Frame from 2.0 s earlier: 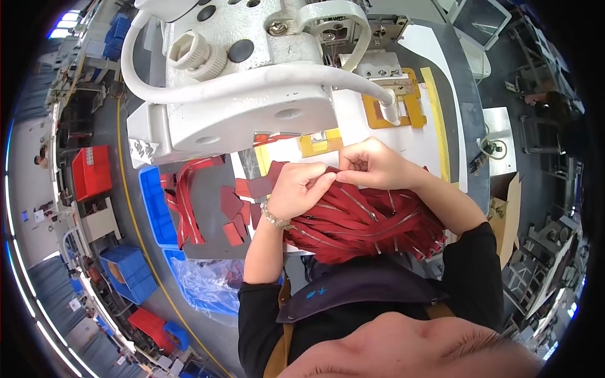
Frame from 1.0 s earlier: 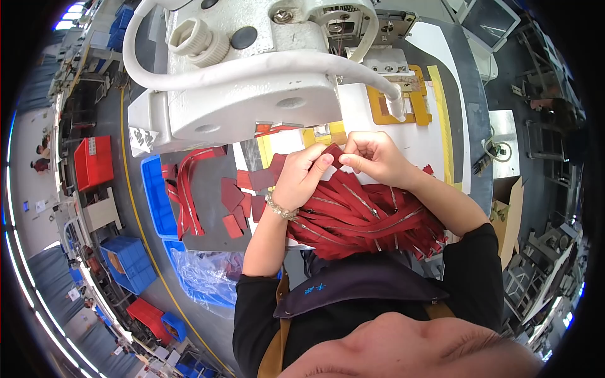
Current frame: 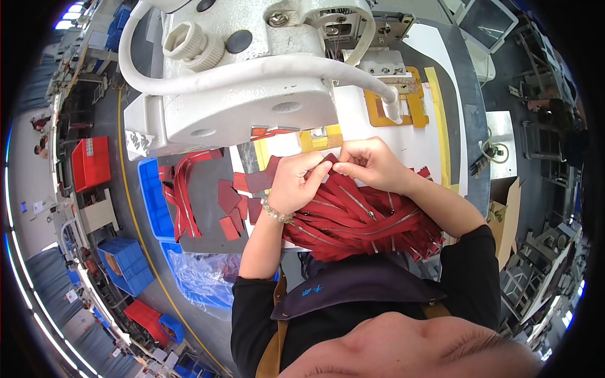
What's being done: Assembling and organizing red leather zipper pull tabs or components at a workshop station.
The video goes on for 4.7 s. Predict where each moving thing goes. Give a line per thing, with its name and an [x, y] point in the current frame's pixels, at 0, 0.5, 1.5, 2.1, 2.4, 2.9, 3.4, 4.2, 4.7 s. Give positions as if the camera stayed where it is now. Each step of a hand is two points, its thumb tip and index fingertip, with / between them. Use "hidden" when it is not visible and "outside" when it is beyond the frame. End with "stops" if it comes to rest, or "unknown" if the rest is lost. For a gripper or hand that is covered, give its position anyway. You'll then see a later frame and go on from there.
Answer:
small dark red leather tab: [331, 161] [324, 167] [317, 126] [320, 130] [318, 131] [318, 133] [323, 131] [316, 134] [314, 133]
left hand: [329, 163]/[321, 172] [322, 163]/[315, 172] [316, 148]/[316, 134] [317, 151]/[310, 136] [318, 141]/[310, 130] [300, 144]/[295, 145] [315, 131]/[311, 131] [310, 144]/[301, 145] [258, 158]/[249, 168]
right hand: [336, 168]/[347, 172] [330, 178]/[341, 181] [325, 129]/[337, 132] [353, 133]/[344, 125] [352, 139]/[332, 133] [349, 139]/[329, 135] [349, 138]/[333, 134] [349, 142]/[323, 136] [346, 141]/[322, 135]

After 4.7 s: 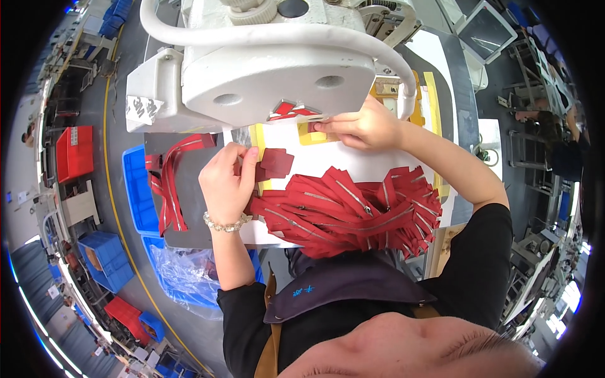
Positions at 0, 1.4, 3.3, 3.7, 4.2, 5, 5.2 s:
red zipper with metal teeth: hidden hidden [365, 185] [378, 114] stops
left hand: [255, 149]/[245, 158] [299, 249]/[300, 240] [314, 189]/[317, 186] [352, 163]/[347, 127] [357, 166]/[344, 130] [337, 176]/[343, 168] [343, 183]/[343, 158]
right hand: [343, 137]/[320, 129] [378, 237]/[367, 232] [416, 181]/[406, 175] [421, 122]/[418, 112] [420, 122]/[423, 114] [356, 93]/[339, 82] [361, 113]/[348, 110]

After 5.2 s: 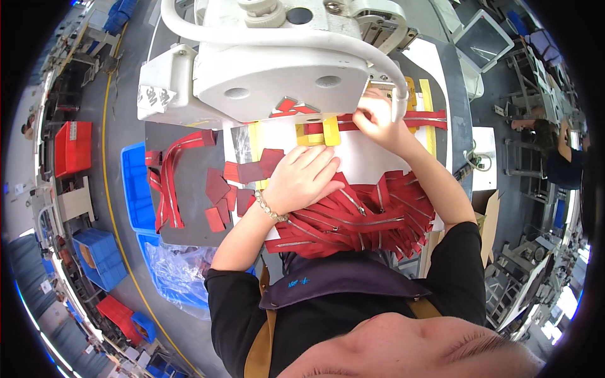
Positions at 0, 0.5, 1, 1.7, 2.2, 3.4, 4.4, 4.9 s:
red zipper with metal teeth: [372, 120] [435, 119] hidden hidden [424, 118] hidden [424, 122] [411, 119]
left hand: [338, 185]/[338, 160] [345, 201]/[341, 155] [347, 202]/[341, 157] [345, 201]/[341, 158] [343, 207]/[341, 161] [342, 210]/[343, 166] [347, 207]/[343, 164] [345, 200]/[338, 162]
right hand: [357, 117]/[344, 114] [369, 136]/[352, 128] [373, 135]/[352, 129] [370, 141]/[352, 123] [365, 143]/[347, 132] [363, 147]/[349, 131] [364, 149]/[350, 131] [330, 154]/[316, 140]

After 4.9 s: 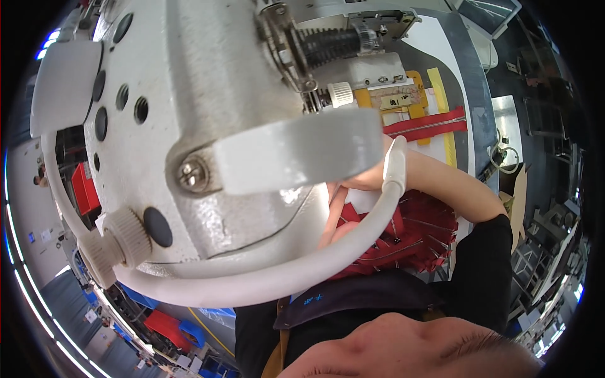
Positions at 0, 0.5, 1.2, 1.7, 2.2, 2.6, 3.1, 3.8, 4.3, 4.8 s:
red zipper with metal teeth: [423, 127] [426, 126] [432, 126] hidden hidden hidden [451, 123] [446, 123] [431, 125] [426, 128]
left hand: [359, 225]/[346, 188] [362, 227]/[348, 191] [363, 223]/[351, 180] [352, 210]/[352, 182] [344, 208]/[349, 183] [345, 208]/[349, 183] [346, 208]/[348, 184] [360, 220]/[353, 180] [357, 220]/[349, 179] [353, 222]/[347, 186]
right hand: [337, 179]/[318, 166] [335, 176]/[324, 168] [367, 174]/[349, 164] [371, 157]/[352, 148] [371, 163]/[352, 148] [371, 165]/[352, 148] [372, 166]/[351, 150] [369, 163]/[351, 153] [367, 163]/[347, 154] [365, 162]/[345, 149]

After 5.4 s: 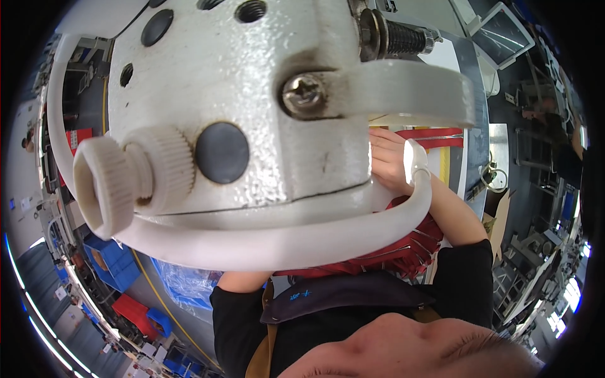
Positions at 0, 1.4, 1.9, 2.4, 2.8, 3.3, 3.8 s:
red zipper with metal teeth: [431, 138] [406, 140] [404, 144] [407, 145] [409, 144] [453, 138] [395, 138]
left hand: [345, 220]/[345, 178] [302, 177]/[303, 157] [302, 175]/[313, 154] [308, 175]/[315, 153] [303, 174]/[316, 153] [307, 173]/[317, 161] [300, 175]/[314, 153]
right hand: [362, 165]/[345, 152] [348, 168]/[346, 155] [347, 169]/[346, 157] [347, 169]/[345, 157] [347, 168]/[345, 157] [348, 169]/[344, 157] [335, 169]/[325, 152]

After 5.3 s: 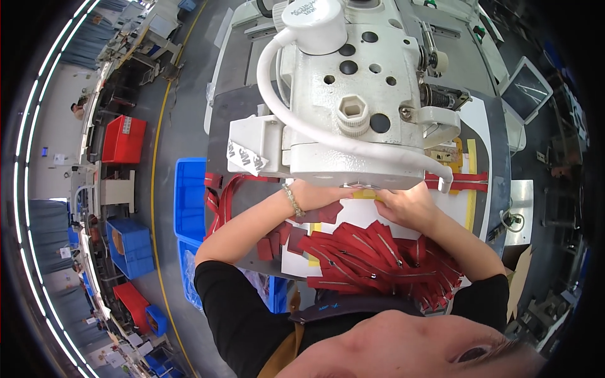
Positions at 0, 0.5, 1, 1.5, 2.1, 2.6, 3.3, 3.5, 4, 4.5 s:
left hand: [355, 196]/[361, 179] [348, 192]/[361, 183] [350, 194]/[367, 184] [349, 200]/[368, 184] [350, 201]/[365, 185] [338, 194]/[343, 180] [343, 201]/[349, 176] [350, 206]/[356, 178] [356, 201]/[361, 179] [353, 195]/[363, 175]
right hand: [381, 204]/[377, 190] [380, 198]/[372, 182] [379, 200]/[370, 183] [394, 207]/[384, 191] [384, 204]/[377, 187] [383, 202]/[376, 187] stops

